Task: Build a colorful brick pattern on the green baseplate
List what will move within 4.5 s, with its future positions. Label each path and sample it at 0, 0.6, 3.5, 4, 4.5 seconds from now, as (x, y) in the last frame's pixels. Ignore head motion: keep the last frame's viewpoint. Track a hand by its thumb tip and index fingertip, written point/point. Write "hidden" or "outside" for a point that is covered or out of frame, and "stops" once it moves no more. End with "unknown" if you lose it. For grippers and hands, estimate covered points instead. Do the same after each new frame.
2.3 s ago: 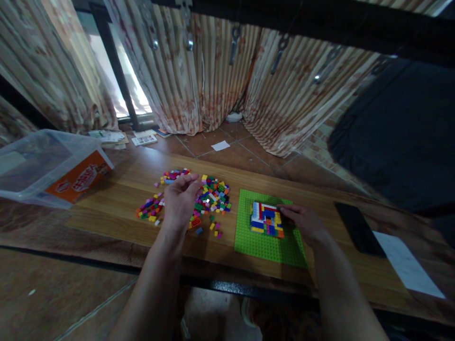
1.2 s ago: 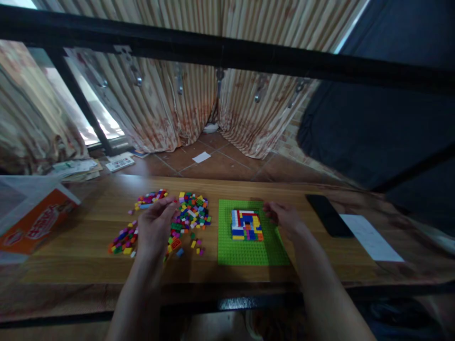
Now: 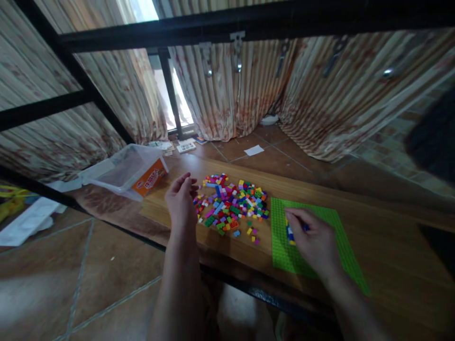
left hand: (194, 179)/(191, 175) (168, 184)/(165, 179) unknown
right hand: (289, 215)/(282, 213) (217, 211)/(211, 214) (326, 223)/(322, 230) (320, 221)/(319, 228) (335, 218)/(324, 229)

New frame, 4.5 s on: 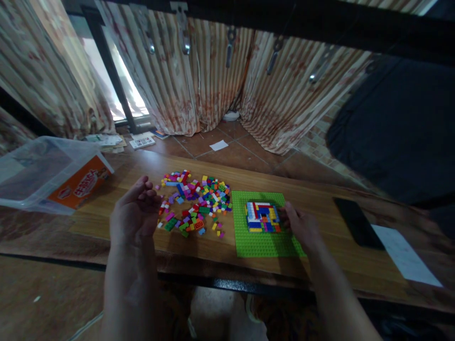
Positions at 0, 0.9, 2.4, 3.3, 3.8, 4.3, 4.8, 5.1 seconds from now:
small yellow brick: (214, 226) (214, 227) (257, 210) (261, 215) hidden hidden hidden hidden
right hand: (285, 203)/(278, 213) (216, 231)/(216, 225) (260, 212)/(256, 211) (264, 213)/(260, 216) (265, 214)/(256, 212) (266, 214)/(261, 204) (264, 208)/(271, 197) (261, 209)/(268, 200)

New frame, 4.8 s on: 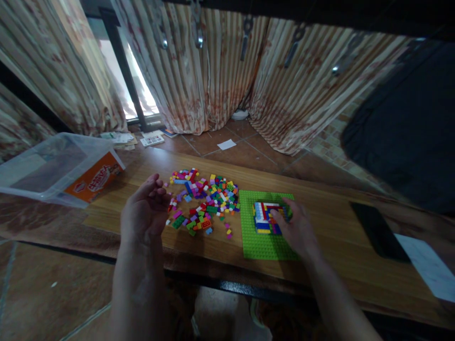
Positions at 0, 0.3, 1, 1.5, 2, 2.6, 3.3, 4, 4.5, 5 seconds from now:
small dark brick: hidden hidden hidden hidden (233, 198) (283, 198) (280, 210) stops
left hand: (157, 182)/(156, 176) (159, 184)/(158, 178) (167, 183)/(168, 176) (168, 183)/(169, 177) (165, 183)/(165, 176) (168, 183)/(168, 176) (175, 182)/(176, 176) stops
right hand: (274, 210)/(281, 199) (270, 211)/(278, 202) (300, 198)/(295, 197) (249, 200)/(244, 199) (233, 200)/(233, 199) (283, 197)/(279, 197) (282, 212)/(278, 212) (278, 213)/(277, 213) (279, 213)/(277, 215) (277, 213)/(281, 214)

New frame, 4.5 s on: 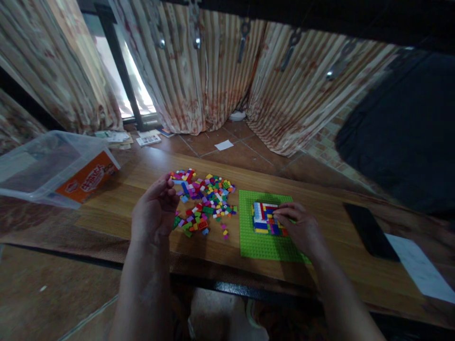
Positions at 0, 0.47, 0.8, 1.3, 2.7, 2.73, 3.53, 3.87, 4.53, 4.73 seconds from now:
yellow brick: hidden hidden hidden hidden (227, 195) (227, 194) (255, 208) (270, 215) stops
left hand: (167, 183)/(168, 177) (168, 184)/(169, 177) (168, 184)/(168, 177) (167, 184)/(168, 177) (162, 182)/(162, 176) (162, 182)/(162, 177) (266, 216)/(271, 214) (272, 229)/(277, 224) (276, 238)/(270, 216) (277, 239)/(270, 218)
right hand: (275, 214)/(273, 216) (272, 214)/(277, 214) (278, 211)/(282, 213) (279, 201)/(277, 204) (230, 195)/(226, 197) (230, 194)/(226, 195) (286, 216)/(282, 211) (277, 219)/(274, 213) (285, 211)/(283, 204) (278, 213)/(280, 207)

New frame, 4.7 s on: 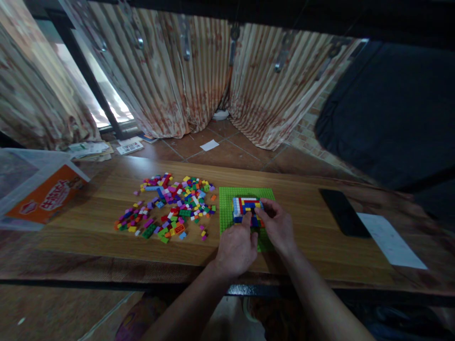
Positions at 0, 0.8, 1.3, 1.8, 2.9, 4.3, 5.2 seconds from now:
left hand: (255, 233)/(249, 214) (243, 224)/(246, 216) (182, 199)/(187, 197) (149, 194)/(153, 188) (148, 192)/(150, 190) (233, 226)/(238, 222) (233, 227)/(237, 224)
right hand: (255, 207)/(258, 201) (269, 201)/(267, 200) (225, 221)/(218, 220) (213, 231)/(208, 231) (200, 189)/(198, 187) (250, 214)/(246, 215) (249, 206)/(253, 198)

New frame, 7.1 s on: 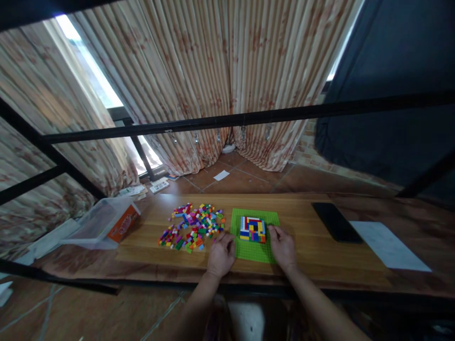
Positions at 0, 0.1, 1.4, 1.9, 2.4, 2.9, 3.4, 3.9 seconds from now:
left hand: (232, 243)/(237, 242) (232, 244)/(237, 242) (234, 250)/(238, 246) (234, 249)/(239, 247) (233, 245)/(238, 245) (233, 238)/(240, 228) (236, 240)/(242, 232) (206, 225)/(210, 218)

